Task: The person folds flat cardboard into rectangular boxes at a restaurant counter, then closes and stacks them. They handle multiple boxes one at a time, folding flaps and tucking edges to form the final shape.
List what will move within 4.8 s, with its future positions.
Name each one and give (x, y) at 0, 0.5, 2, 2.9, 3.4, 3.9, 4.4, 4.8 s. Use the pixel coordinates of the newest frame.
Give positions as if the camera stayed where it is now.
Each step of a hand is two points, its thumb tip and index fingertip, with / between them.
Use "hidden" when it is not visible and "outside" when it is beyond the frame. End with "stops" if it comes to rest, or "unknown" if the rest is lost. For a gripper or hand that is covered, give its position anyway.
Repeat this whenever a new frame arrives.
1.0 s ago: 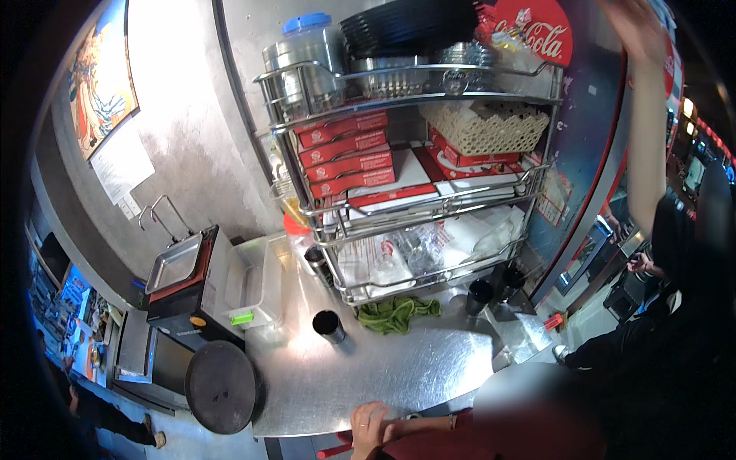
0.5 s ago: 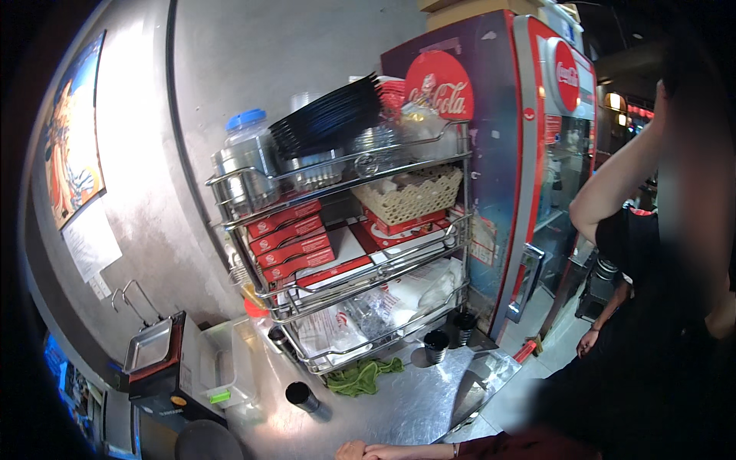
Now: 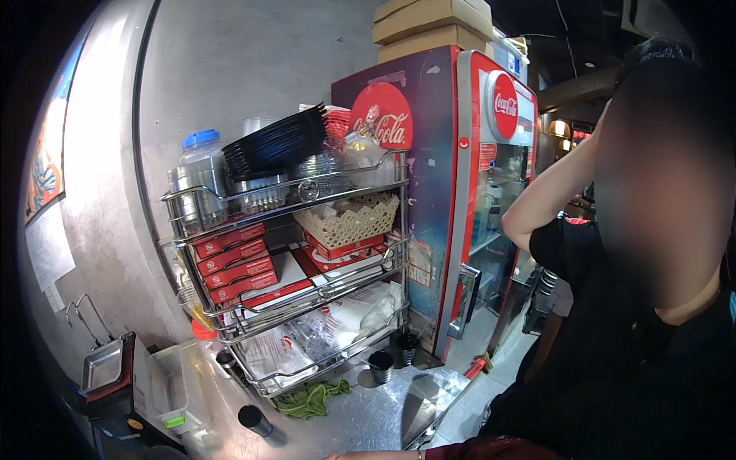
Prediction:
left hand: outside/(361, 457) outside/(369, 455) (374, 455)/(375, 455) outside outside outside outside unknown
right hand: (337, 355)/(334, 362) (367, 120)/(366, 126) (347, 142)/(349, 133) outside outside outside outside unknown

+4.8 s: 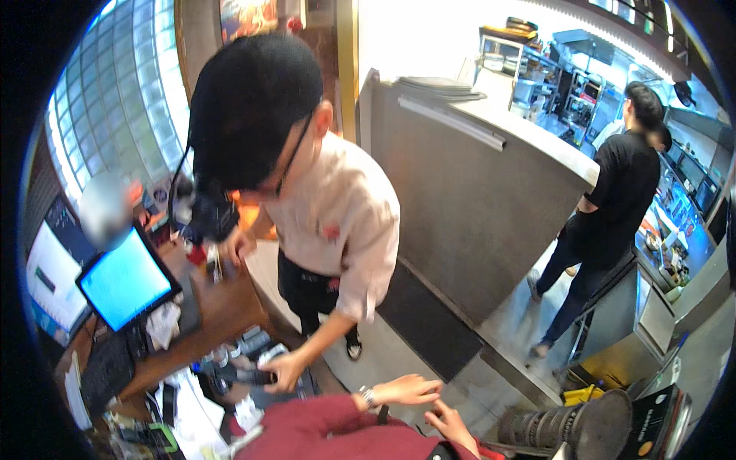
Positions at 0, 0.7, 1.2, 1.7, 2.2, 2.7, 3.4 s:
black smartphone: hidden hidden hidden (354, 259) (333, 243) (289, 225) (238, 202)
left hand: (436, 396)/(430, 393) (417, 328)/(419, 330) (438, 250)/(437, 259) (354, 279)/(357, 280) (356, 248)/(359, 251) (325, 226)/(328, 229) (232, 199)/(234, 207)
right hand: (427, 415)/(428, 407) (427, 337)/(420, 335) (440, 264)/(441, 267) (369, 177)/(371, 178) (315, 165)/(317, 168) (296, 181)/(295, 185) (257, 171)/(259, 173)

